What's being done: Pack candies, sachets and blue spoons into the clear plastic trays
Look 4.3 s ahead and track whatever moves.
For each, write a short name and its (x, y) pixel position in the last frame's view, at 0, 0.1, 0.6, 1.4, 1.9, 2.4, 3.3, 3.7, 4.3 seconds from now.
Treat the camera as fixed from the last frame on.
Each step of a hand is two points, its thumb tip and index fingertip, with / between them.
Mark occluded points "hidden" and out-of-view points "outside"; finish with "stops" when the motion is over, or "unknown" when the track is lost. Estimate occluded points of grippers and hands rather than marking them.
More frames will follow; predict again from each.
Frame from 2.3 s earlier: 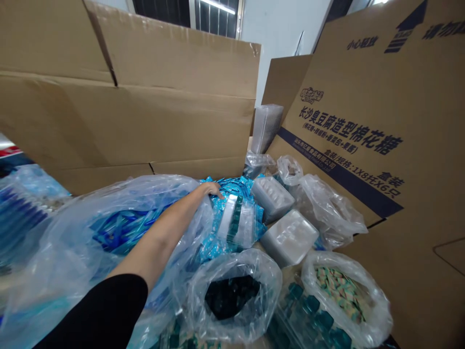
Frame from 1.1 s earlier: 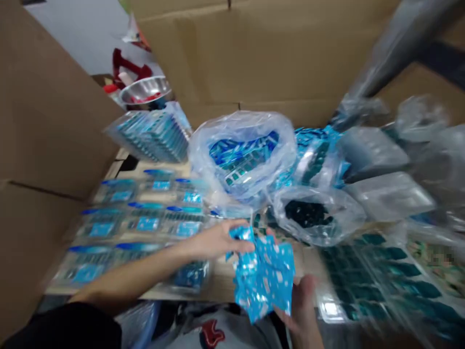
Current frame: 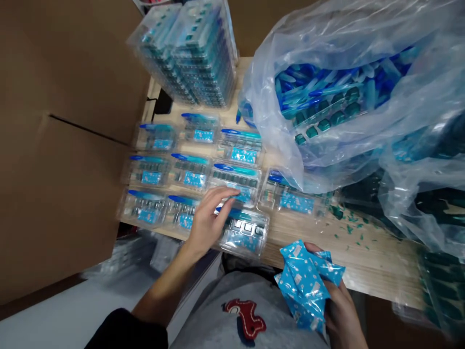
bunch of blue patterned sachets: (305, 283) (306, 283) (297, 287) (292, 304) (297, 297) (305, 281) (283, 250) (272, 236) (261, 227)
blue patterned sachet: hidden hidden hidden (242, 247) (236, 237) stops
left hand: (235, 203)/(241, 199) (234, 200)/(243, 196) (271, 265)/(274, 235) (231, 244)/(238, 238) (295, 258)/(298, 262) (294, 231)/(294, 227) (262, 197)/(264, 193) (188, 126)/(195, 125) (253, 234)/(262, 208)
right hand: (309, 269)/(300, 248) (308, 270)/(299, 248) (296, 277)/(288, 257) (292, 278)/(291, 270) (296, 288)/(291, 265) (308, 267)/(303, 253) unknown

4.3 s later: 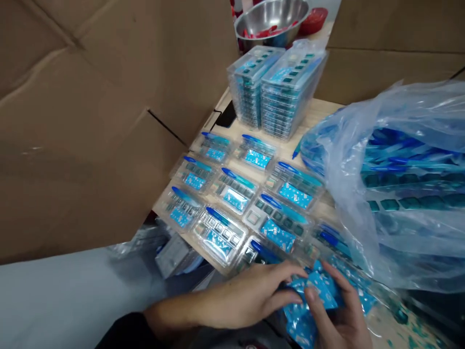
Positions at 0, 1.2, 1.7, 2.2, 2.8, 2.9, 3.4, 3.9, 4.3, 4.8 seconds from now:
bunch of blue patterned sachets: (311, 305) (302, 310) (299, 311) (289, 327) (293, 327) (293, 324) outside (288, 347) (280, 333) (307, 323)
blue patterned sachet: hidden (219, 166) (212, 153) stops
left hand: (312, 322)/(321, 284) (210, 165)/(219, 164) (243, 195)/(246, 196) (188, 185)/(193, 186) (280, 340)/(287, 296) (276, 338)/(294, 315) (256, 336)/(265, 332) (159, 216)/(158, 213) outside/(254, 326) (203, 239)/(212, 236)
right hand: (304, 288)/(315, 264) (293, 300)/(300, 278) (297, 299)/(303, 268) (279, 311)/(279, 278) (286, 301)/(296, 278) (277, 305)/(290, 284) (264, 322)/(262, 299) (268, 330)/(271, 292) (272, 323)/(274, 303) (320, 345)/(328, 323)

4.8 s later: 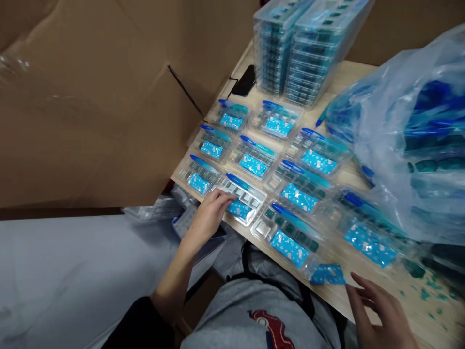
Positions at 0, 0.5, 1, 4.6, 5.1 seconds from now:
bunch of blue patterned sachets: (327, 274) (341, 294) (362, 329) hidden hidden
left hand: (228, 200)/(236, 198) (232, 199)/(236, 197) (361, 341)/(360, 324) outside unknown
right hand: (342, 289)/(347, 275) (334, 287)/(340, 282) (365, 336)/(357, 333) unknown

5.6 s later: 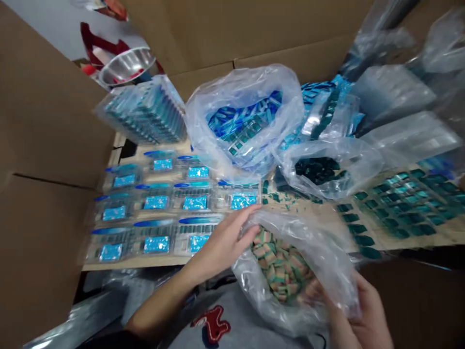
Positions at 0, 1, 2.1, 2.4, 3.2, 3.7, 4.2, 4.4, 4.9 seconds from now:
clear bag of tan and green packets: (291, 271) (266, 250) (267, 239) stops
few tan and green packets: hidden hidden hidden hidden (278, 247) (283, 247) (287, 242) (285, 240) (280, 242)
left hand: (258, 228)/(262, 208) (270, 237)/(275, 240) (257, 243)/(264, 238) (252, 232)/(264, 230) (254, 230)/(259, 230) (258, 234)/(262, 229) (260, 238)/(261, 235) (262, 234)/(263, 234) (259, 234)/(264, 228)
right hand: (310, 275)/(321, 260) (280, 258)/(268, 244) (277, 232)/(260, 221) (265, 240)/(261, 225) (263, 245)/(263, 236) (268, 244)/(271, 233) (272, 239)/(276, 235) (272, 237)/(272, 230) (263, 242)/(264, 231)

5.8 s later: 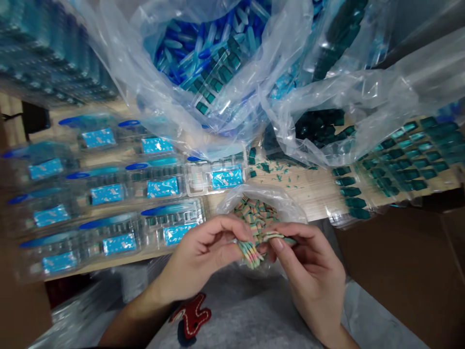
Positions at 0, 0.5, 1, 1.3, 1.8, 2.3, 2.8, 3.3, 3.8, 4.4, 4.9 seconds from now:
small stack of tan and green packets: (250, 253) (263, 247) (256, 242) (249, 239) (251, 240) (195, 180) (197, 178) (197, 184) stops
few tan and green packets: (278, 238) (268, 236) (265, 236) (264, 236) (261, 235) (266, 225) (262, 224) (288, 227) (297, 235) (299, 230) (273, 242)
left hand: (249, 243)/(249, 244) (250, 245)/(263, 244) (245, 239)/(262, 232) (242, 239)/(252, 234) (240, 238)/(244, 235) (190, 181)/(196, 178) (191, 180)/(194, 174) (244, 212)/(247, 207) (251, 204)/(254, 205) (254, 215)/(250, 216) (266, 243)/(263, 236)
right hand: (270, 237)/(275, 232) (272, 241)/(266, 233) (270, 241)/(261, 236) (262, 240)/(254, 236) (266, 238)/(259, 235) (272, 230)/(266, 227) (267, 228)/(261, 222) (292, 229)/(293, 221) (302, 236)/(302, 230) (302, 230)/(303, 223) (271, 245)/(273, 230)

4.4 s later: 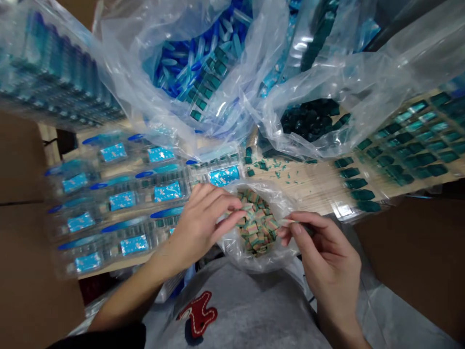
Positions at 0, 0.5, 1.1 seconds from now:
few tan and green packets: (287, 223) (257, 234) (254, 224)
left hand: (244, 210)/(242, 212) (250, 236)/(248, 229) (246, 223)/(244, 219)
right hand: (291, 223)/(289, 215) (258, 238)/(256, 222) (270, 238)/(261, 229)

